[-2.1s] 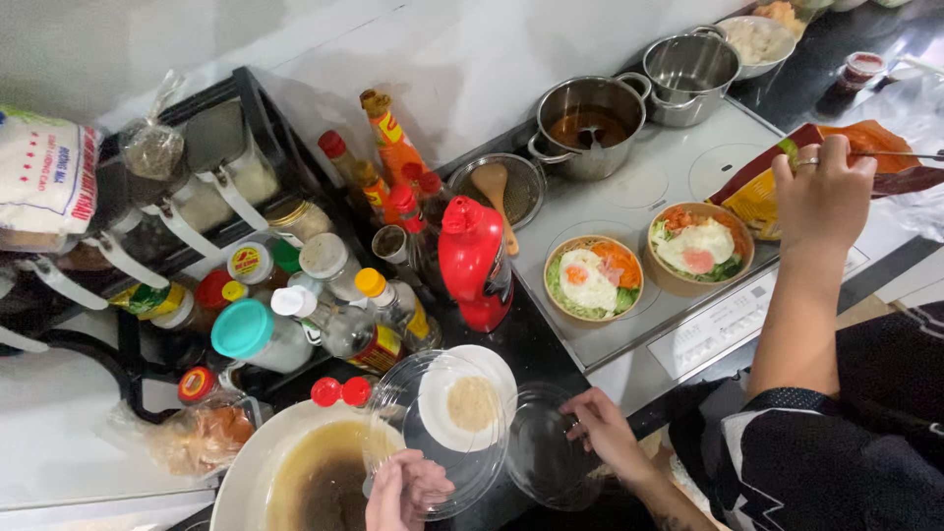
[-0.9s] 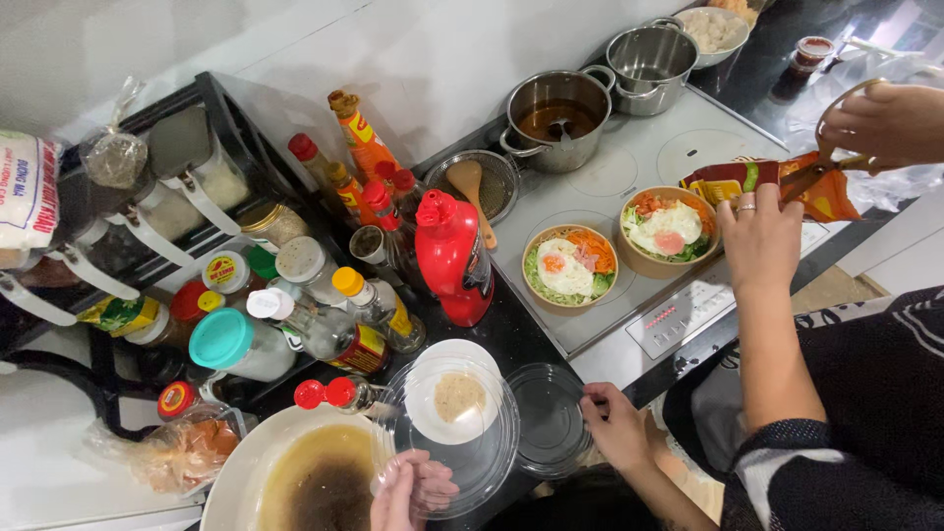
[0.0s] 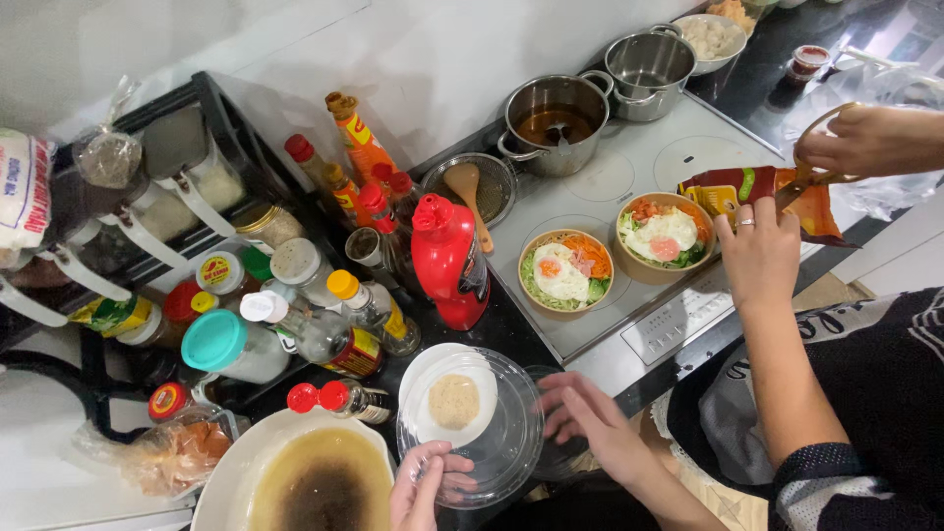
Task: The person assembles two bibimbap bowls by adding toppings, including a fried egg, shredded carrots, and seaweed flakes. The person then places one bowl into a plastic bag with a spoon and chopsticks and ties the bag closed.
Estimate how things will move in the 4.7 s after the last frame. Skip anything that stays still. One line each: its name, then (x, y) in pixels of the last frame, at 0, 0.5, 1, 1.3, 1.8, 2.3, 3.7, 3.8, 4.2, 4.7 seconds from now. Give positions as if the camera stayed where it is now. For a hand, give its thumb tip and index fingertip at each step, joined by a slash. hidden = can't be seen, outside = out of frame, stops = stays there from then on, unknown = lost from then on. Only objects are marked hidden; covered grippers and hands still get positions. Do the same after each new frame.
clear round plastic lid: (470, 428) (477, 429) (485, 421) (480, 421) (477, 420) (473, 422) (449, 446) (439, 455) (429, 460) (435, 450)
left hand: (434, 460)/(447, 448) (431, 465)/(445, 445) (434, 462)/(446, 445) (432, 464)/(443, 446) (427, 461)/(439, 446) (427, 465)/(438, 449) (401, 493)/(410, 476) (400, 497)/(405, 474) (385, 510)/(392, 492) (390, 500)/(397, 483)
right hand: (567, 392)/(543, 386) (545, 402)/(531, 386) (553, 394)/(538, 384) (558, 384)/(540, 382) (557, 381)/(541, 384) (562, 377)/(546, 388) (736, 228)/(736, 233) (765, 190)/(767, 199) (766, 202)/(765, 210) (754, 209)/(751, 214)

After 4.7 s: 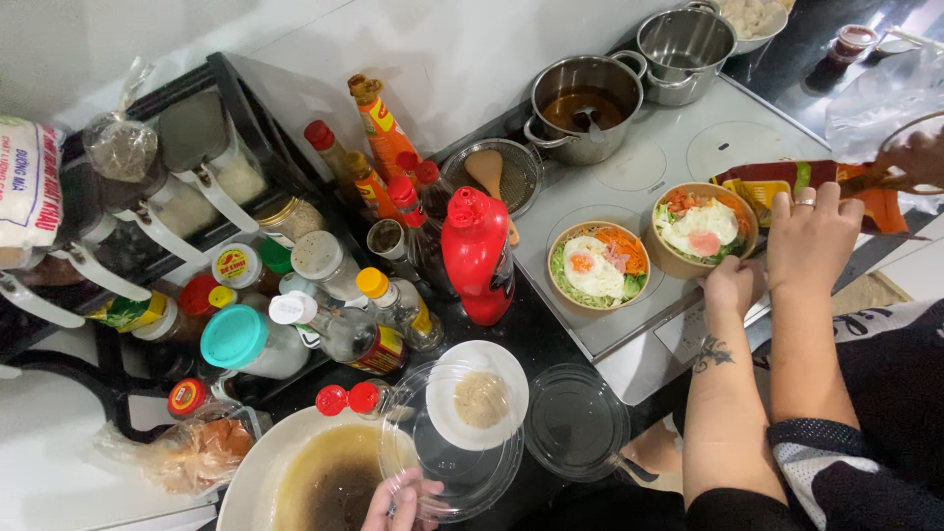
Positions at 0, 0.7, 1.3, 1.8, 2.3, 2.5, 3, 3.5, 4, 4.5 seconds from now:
clear round plastic lid: (451, 441) (468, 441) (499, 443) (516, 443) (538, 439) (565, 502) (558, 475) (500, 433) (466, 425) (419, 436)
paper bibimbap bowl with pale-yolk fried egg: (704, 227) (716, 271) (672, 354) stops
left hand: (407, 491)/(414, 473) (422, 486)/(430, 466) (446, 480)/(459, 464) (466, 481)/(477, 464) (480, 481)/(491, 459) (492, 492)/(500, 466) (463, 477)/(489, 459) (432, 466)/(442, 446) (418, 455)/(429, 432) (412, 461)/(414, 434)
right hand: (790, 199)/(787, 204) (792, 190)/(790, 199) (805, 174)/(800, 183) (807, 164)/(802, 181) (646, 410)/(625, 395) (665, 450)/(626, 442) (629, 455)/(612, 431) (622, 464)/(606, 451) (608, 477)/(603, 480) (690, 366)/(688, 354)

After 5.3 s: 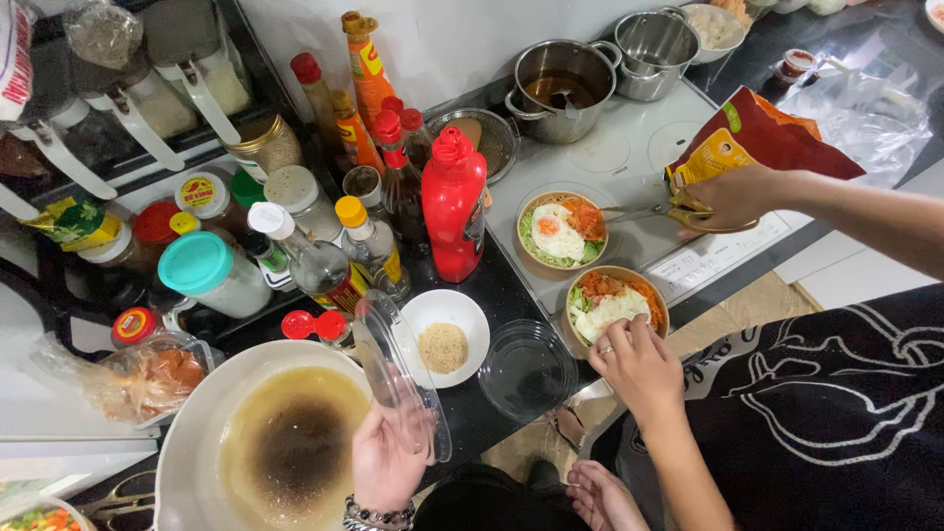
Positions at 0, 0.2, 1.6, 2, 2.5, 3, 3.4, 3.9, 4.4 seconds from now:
clear round plastic lid: (401, 376) (403, 377) (430, 368) (430, 365) (434, 363) (438, 367) (420, 379) (399, 422) (412, 472)
left hand: (379, 395)/(390, 365) (380, 396)/(393, 366) (385, 385)/(403, 361) (385, 382)/(402, 359) (388, 380)/(402, 359) (389, 379)/(407, 357) (366, 391)/(382, 368) (332, 453)/(349, 435) (345, 498)/(365, 475)
right hand: (647, 332)/(646, 319) (632, 337)/(629, 325) (612, 339)/(613, 331) (612, 336)/(616, 329) (628, 339)/(634, 328) (687, 378)/(684, 367) (570, 489)/(562, 486) outside outside

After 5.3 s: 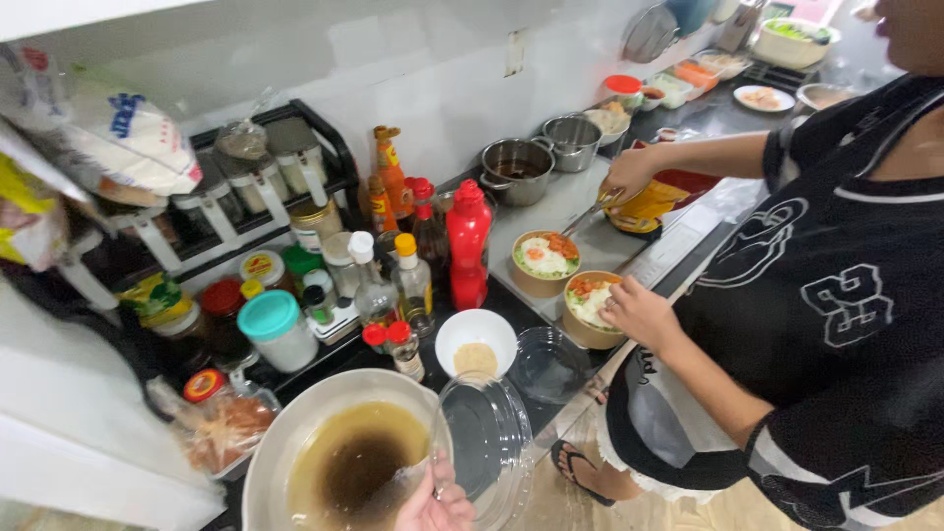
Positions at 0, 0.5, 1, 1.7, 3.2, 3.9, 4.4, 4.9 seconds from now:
clear round plastic lid: (482, 450) (490, 417) (485, 428) (479, 461) (468, 490) hidden hidden (522, 438)
left hand: (429, 468)/(443, 450) (445, 439)/(453, 424) (445, 476)/(447, 465) (429, 511)/(432, 499) (406, 522)/(406, 507) unknown
right hand: (614, 300)/(611, 293) (614, 319)/(608, 314) (616, 308)/(610, 304) (599, 331)/(593, 325) (448, 170)/(441, 163) (340, 257)/(325, 276) (705, 208)/(693, 202) (614, 457)/(604, 439)

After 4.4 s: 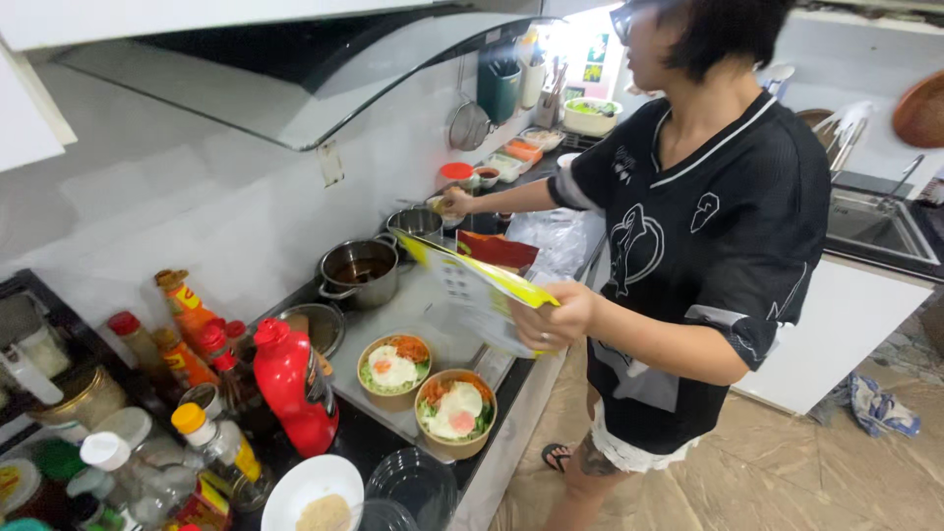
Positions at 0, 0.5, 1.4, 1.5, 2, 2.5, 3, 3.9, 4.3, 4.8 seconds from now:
clear round plastic lid: hidden outside (449, 530) (448, 522) (387, 379) (403, 371) (405, 374) (404, 371) (380, 348) (377, 477)
right hand: (534, 282)/(522, 280) outside (512, 530)/(503, 528) (508, 524)/(498, 520) (428, 366)/(424, 356) (449, 368)/(447, 356) (446, 376)/(432, 365) (415, 348)/(419, 353) (422, 330)/(417, 326) outside

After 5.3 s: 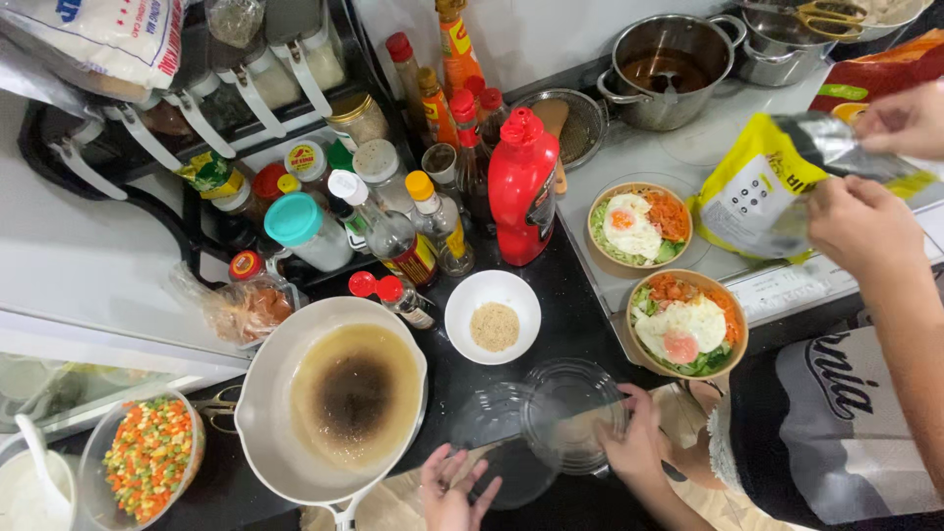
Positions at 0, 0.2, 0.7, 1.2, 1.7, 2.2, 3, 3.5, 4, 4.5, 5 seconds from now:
clear round plastic lid: (504, 444) (490, 436) (483, 414) (498, 401) stops
clear round plastic lid: (575, 414) (587, 379) stops
left hand: (470, 478)/(446, 447) (456, 473)/(430, 456) (458, 439)/(425, 437) (453, 436)/(418, 426) (467, 422)/(457, 412) (467, 399)/(474, 396) (461, 367)/(471, 360) (463, 369)/(471, 366) (460, 376)/(469, 374) stops
right hand: (599, 419)/(625, 378) (613, 402)/(630, 382) (650, 399)/(651, 381) outside outside outside outside outside outside outside outside

